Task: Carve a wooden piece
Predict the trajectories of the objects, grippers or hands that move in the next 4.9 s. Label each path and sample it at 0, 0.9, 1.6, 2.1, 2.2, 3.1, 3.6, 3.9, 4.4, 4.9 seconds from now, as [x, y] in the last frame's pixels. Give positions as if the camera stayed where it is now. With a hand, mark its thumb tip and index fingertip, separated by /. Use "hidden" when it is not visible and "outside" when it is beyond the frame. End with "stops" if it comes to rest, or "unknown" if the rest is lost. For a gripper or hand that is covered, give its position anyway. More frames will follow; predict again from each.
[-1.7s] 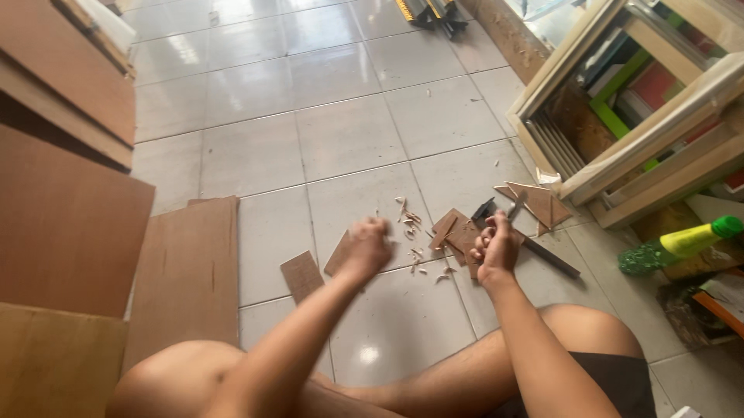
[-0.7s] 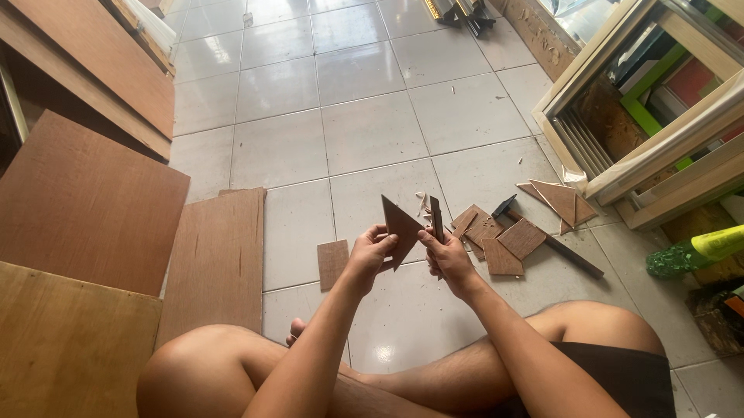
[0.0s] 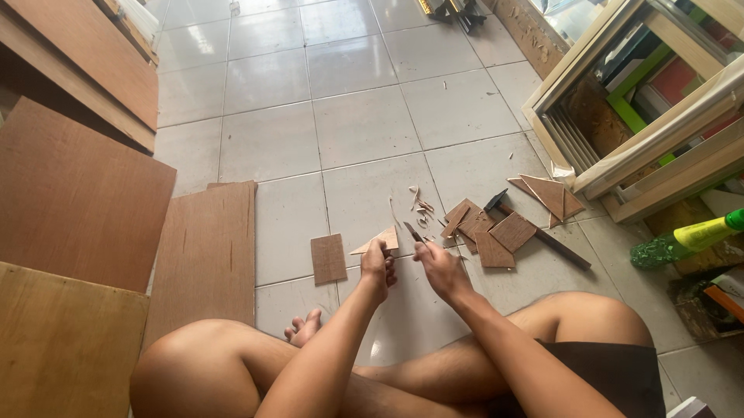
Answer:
dark carving knife: [417, 238] [419, 256] [415, 256] [426, 258] [422, 263] [423, 259] [418, 243] [417, 235] [464, 223] [456, 219]
triangular plywood piece: [381, 242] [385, 240] [381, 238] [387, 242] [388, 243] [390, 243] [390, 242] [389, 239] [419, 246] [407, 245]
left hand: [386, 241]/[382, 255] [390, 239]/[396, 248] [387, 241]/[393, 248] [390, 241]/[395, 252] [391, 242]/[395, 252] [393, 246]/[399, 255] [394, 243]/[396, 251] [393, 242]/[394, 250] [422, 255]/[408, 261] [412, 251]/[404, 233]
right hand: [419, 245]/[415, 259] [419, 260]/[440, 275] [413, 261]/[431, 270] [426, 263]/[440, 274] [423, 267]/[439, 277] [424, 265]/[439, 276] [420, 248]/[432, 255] [418, 235]/[428, 244] [443, 233]/[443, 239] [438, 217]/[441, 234]

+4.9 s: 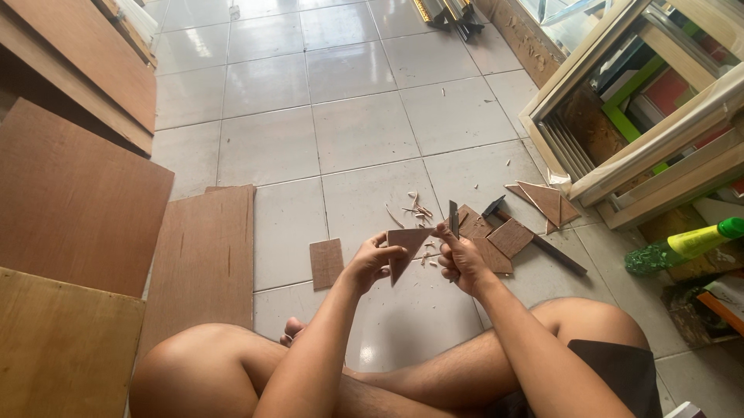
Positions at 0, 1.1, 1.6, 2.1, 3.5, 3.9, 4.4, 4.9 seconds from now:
dark carving knife: [453, 223] [421, 244] [412, 253] [415, 253] [407, 259] [410, 266] stops
triangular plywood piece: [405, 248] [385, 233] [389, 237] [386, 238] [378, 251] stops
left hand: [410, 254]/[402, 236] [389, 237]/[386, 231] [389, 243]/[393, 241] [386, 242]/[388, 237] [375, 250]/[380, 259] stops
right hand: [435, 220]/[439, 238] [424, 254]/[424, 260] [416, 259]/[426, 267] [418, 260]/[424, 274] [410, 263]/[421, 282] [412, 266]/[435, 287] stops

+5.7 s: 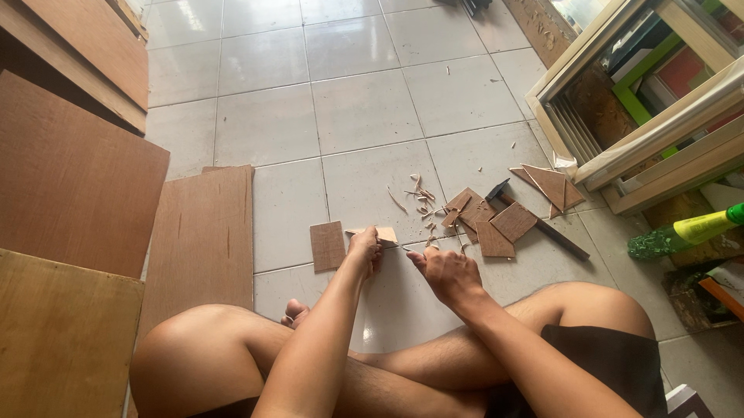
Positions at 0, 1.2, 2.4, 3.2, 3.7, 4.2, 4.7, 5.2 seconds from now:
dark carving knife: [407, 251] [409, 254] [407, 245] [413, 256] [409, 246] [404, 232] [462, 207] [481, 204]
triangular plywood piece: [380, 235] [386, 238] [387, 238] [386, 238] [388, 239] [388, 235] [404, 204] [439, 183]
left hand: [379, 234]/[382, 242] [384, 238]/[389, 247] [383, 232]/[388, 243] [382, 231]/[384, 244] [384, 232]/[388, 243] [387, 231]/[385, 241] [414, 208]/[407, 205] [406, 202]/[402, 199]
right hand: [411, 252]/[434, 270] [413, 255]/[434, 276] [411, 241]/[428, 262] [418, 255]/[434, 276] [412, 244]/[430, 262] [414, 231]/[429, 245] [443, 210]/[445, 227] [455, 202]/[455, 214]

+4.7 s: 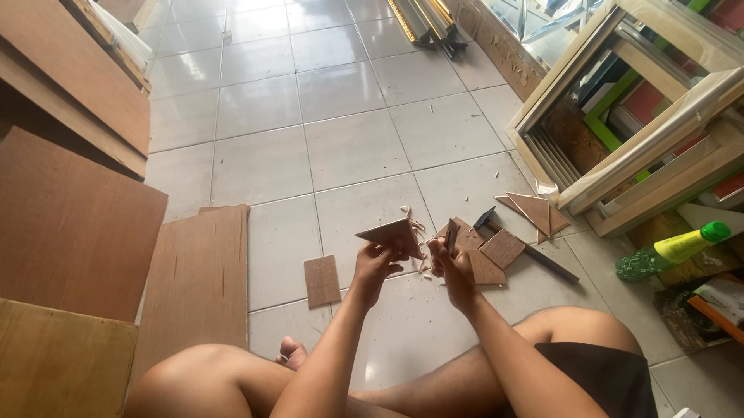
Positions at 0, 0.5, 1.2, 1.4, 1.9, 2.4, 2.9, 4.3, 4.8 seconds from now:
dark carving knife: [450, 237] [468, 233] [470, 240] [433, 248] [450, 241] [430, 262] [414, 260] [412, 282] [426, 254]
triangular plywood piece: [394, 236] [425, 215] [540, 219] stops
rectangular plywood piece: [322, 281] [322, 281] [322, 281] [331, 266] [356, 252] [369, 258] [385, 267] [389, 269] [402, 275]
left hand: [404, 240]/[397, 237] [396, 234]/[393, 231] [377, 252]/[375, 245] [353, 277]/[317, 257] [373, 268]/[346, 242] [374, 254]/[364, 253] [377, 286]/[370, 260] [386, 284]/[375, 273] [401, 271]/[402, 262]
right hand: [432, 241]/[434, 257] [443, 232]/[444, 244] [454, 248]/[458, 240] [419, 255]/[420, 252] [428, 242]/[436, 256] [413, 268]/[417, 271] [417, 267]/[410, 278] [424, 291]/[427, 292] [411, 268]/[418, 271]

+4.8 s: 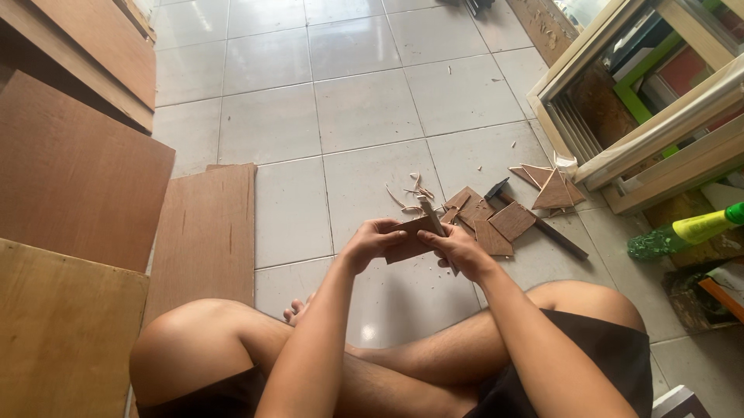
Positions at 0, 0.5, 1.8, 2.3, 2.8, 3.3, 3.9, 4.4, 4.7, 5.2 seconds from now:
dark carving knife: [434, 221] [432, 226] [387, 220] [387, 220] [389, 224] [401, 243] [400, 236] [421, 263] [423, 228] [397, 224]
rectangular plywood piece: [408, 240] [415, 231] [381, 226] [381, 227] [383, 227] [390, 232] [389, 230] [378, 228] [385, 215] [384, 233]
left hand: [407, 237]/[409, 227] [400, 236]/[399, 230] [384, 247]/[378, 244] [385, 246]/[378, 244] [383, 242]/[376, 242] [384, 244]/[377, 243] [384, 244]/[377, 243] [376, 243]/[368, 238] [376, 225]/[375, 214] [373, 246]/[379, 231]
right hand: [418, 233]/[425, 237] [411, 228]/[417, 230] [394, 231]/[399, 229] [399, 235]/[401, 231] [396, 236]/[405, 235] [413, 258]/[416, 262] [408, 246]/[415, 247] [429, 270]/[438, 277] [419, 234]/[419, 247] [400, 229]/[405, 239]

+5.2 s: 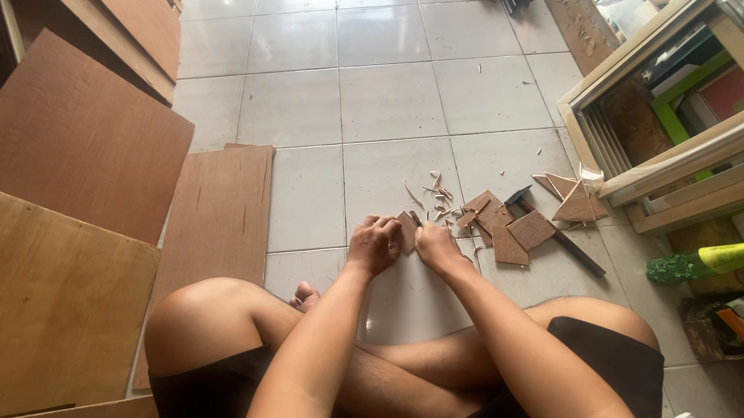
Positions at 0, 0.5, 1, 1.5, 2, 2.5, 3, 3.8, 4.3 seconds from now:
dark carving knife: [417, 222] [407, 219] [405, 219] [422, 246] [444, 222] [454, 220] [479, 218] [439, 255] [436, 256]
rectangular plywood piece: [406, 231] [403, 225] [403, 224] [414, 229] [423, 226] [429, 221] [402, 206] [404, 238] [408, 237]
left hand: [392, 243]/[399, 227] [404, 246]/[400, 236] [404, 240]/[396, 234] [405, 240]/[395, 234] [412, 223]/[411, 219] [421, 225]/[421, 220] [403, 213]/[399, 203] [402, 228]/[406, 245] [404, 233]/[409, 244]
right hand: [420, 228]/[424, 238] [411, 231]/[419, 232] [416, 230]/[420, 234] [427, 255]/[432, 263] [437, 239]/[440, 221] [435, 227]/[439, 228] [459, 226]/[461, 217] [436, 272]/[429, 249] [445, 263]/[445, 265]

